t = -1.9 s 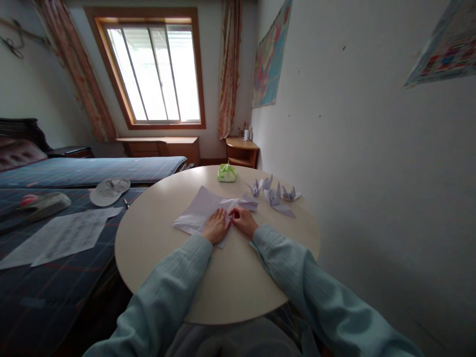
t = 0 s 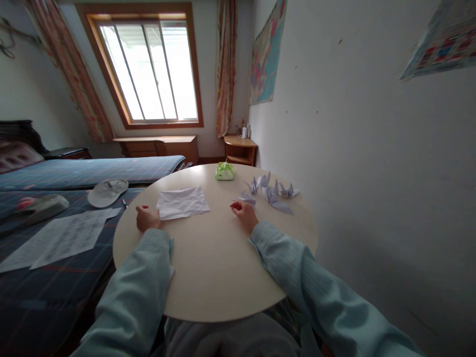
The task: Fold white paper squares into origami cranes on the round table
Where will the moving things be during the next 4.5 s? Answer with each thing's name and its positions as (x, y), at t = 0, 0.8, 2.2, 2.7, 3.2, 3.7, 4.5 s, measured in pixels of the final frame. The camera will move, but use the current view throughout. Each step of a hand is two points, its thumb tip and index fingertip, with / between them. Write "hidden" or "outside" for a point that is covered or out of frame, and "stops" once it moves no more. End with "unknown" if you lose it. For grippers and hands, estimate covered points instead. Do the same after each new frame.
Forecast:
creased white paper square: (182, 203) (147, 209) (144, 211) stops
white origami crane paper: (247, 198) (246, 197) (223, 205) (223, 206) (216, 205) (216, 205) (223, 207)
left hand: (157, 208)/(152, 205) (177, 209)/(169, 204) (226, 217)/(223, 205) (225, 221)/(222, 207) (222, 215)/(216, 205) (219, 209)/(213, 202) (218, 211)/(222, 207)
right hand: (234, 209)/(230, 208) (238, 205)/(233, 202) (230, 210)/(226, 207) (227, 213)/(225, 208) (230, 211)/(228, 210) (227, 213)/(225, 214) (225, 214)/(224, 210)

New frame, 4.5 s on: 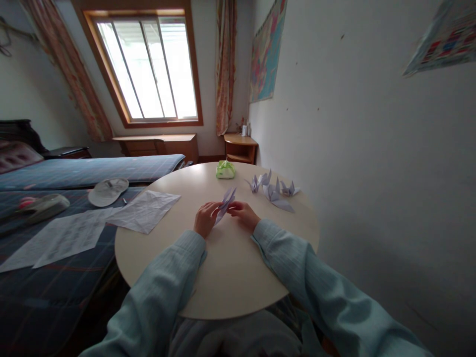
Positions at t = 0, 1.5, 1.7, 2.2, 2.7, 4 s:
white origami crane paper: (225, 205) (224, 200) (225, 200) (227, 208) (227, 216) (224, 213)
left hand: (219, 209)/(224, 205) (217, 211)/(220, 197) (216, 208)/(219, 200) (221, 208)/(220, 215) (223, 208)/(224, 212) (221, 203)/(221, 206)
right hand: (227, 212)/(226, 208) (236, 201)/(233, 198) (236, 201)/(233, 197) (236, 201)/(234, 194) (231, 206)/(229, 197) (228, 206)/(233, 196)

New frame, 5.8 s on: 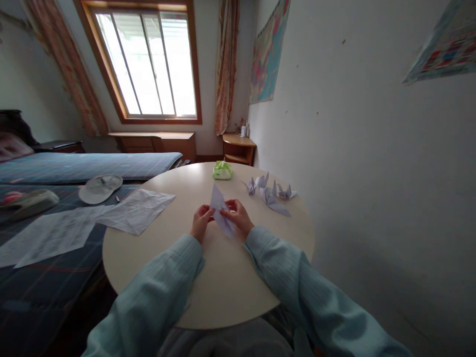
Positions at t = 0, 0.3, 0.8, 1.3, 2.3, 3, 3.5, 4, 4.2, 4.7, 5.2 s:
white origami crane paper: (220, 209) (220, 209) (220, 208) (222, 206) (219, 207) (217, 206) (221, 210) (219, 213) (221, 215) (223, 218) (223, 219)
right hand: (221, 211)/(227, 205) (224, 207)/(229, 204) (220, 214)/(224, 202) (224, 210)/(225, 202) (228, 205)/(228, 205) (228, 204)/(228, 202) (226, 206)/(231, 207) (229, 203)/(228, 206) (232, 202)/(230, 203) (232, 199)/(234, 198) (235, 205)/(234, 200)

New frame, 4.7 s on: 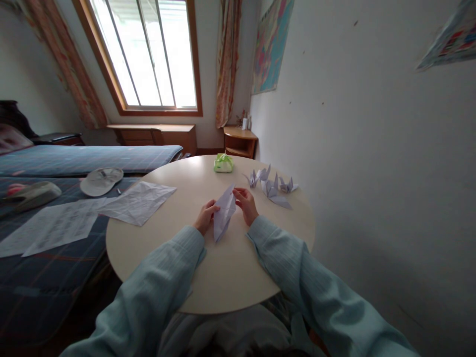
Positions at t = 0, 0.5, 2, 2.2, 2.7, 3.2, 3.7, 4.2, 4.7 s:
white origami crane paper: (224, 210) (224, 210) (222, 206) (221, 204) (223, 200) (224, 201) stops
left hand: (220, 209)/(219, 208) (220, 209)/(218, 209) (220, 200)/(222, 195) (221, 200)/(222, 195) (217, 202)/(218, 204) (218, 203)/(219, 205) (212, 201)/(210, 195) (219, 202)/(221, 196) (216, 204)/(221, 198)
right hand: (234, 191)/(235, 190) (236, 197)/(235, 192) (225, 200)/(227, 196) (225, 200)/(226, 197) (227, 199)/(231, 197) (225, 200)/(230, 196) (229, 197)/(228, 198) (226, 199)/(224, 201) (226, 199)/(225, 201)

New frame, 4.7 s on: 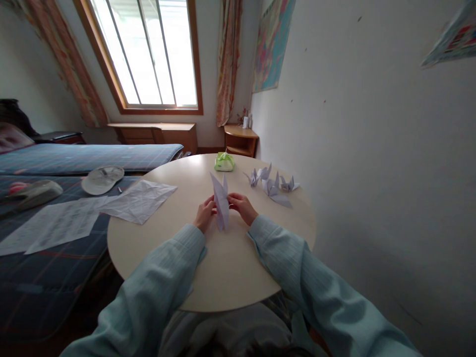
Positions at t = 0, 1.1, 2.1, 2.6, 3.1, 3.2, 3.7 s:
white origami crane paper: (221, 201) (220, 201) (220, 198) (217, 199) (214, 199) (212, 197) (216, 201)
left hand: (217, 203)/(222, 196) (219, 202)/(214, 203) (215, 202)/(207, 195) (212, 198)/(208, 196) (206, 198)/(205, 196) (204, 198)/(202, 196) (210, 199)/(208, 197)
right hand: (227, 198)/(225, 199) (226, 198)/(225, 200) (230, 196)/(229, 198) (232, 193)/(233, 191) (233, 195)/(232, 193) (230, 198)/(230, 193) (224, 202)/(226, 196)

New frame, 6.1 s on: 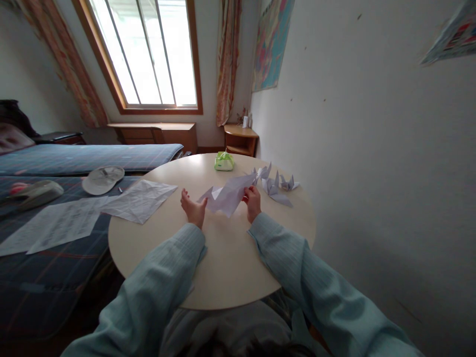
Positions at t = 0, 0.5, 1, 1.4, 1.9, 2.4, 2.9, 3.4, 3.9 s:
white origami crane paper: (227, 195) (229, 196) (225, 195) (223, 196) (220, 195) (220, 192) (221, 188) (220, 204) (222, 205)
left hand: (207, 197)/(186, 187) (221, 201)/(212, 190) (211, 199)/(204, 190) (209, 198)/(203, 188) (198, 192)/(202, 192) (193, 189)/(197, 192) (194, 188)/(197, 186) (190, 201)/(197, 196) (222, 208)/(230, 200)
right hand: (245, 189)/(245, 190) (242, 188)/(241, 188) (230, 192)/(235, 189) (228, 199)/(235, 192) (238, 198)/(239, 191) unknown

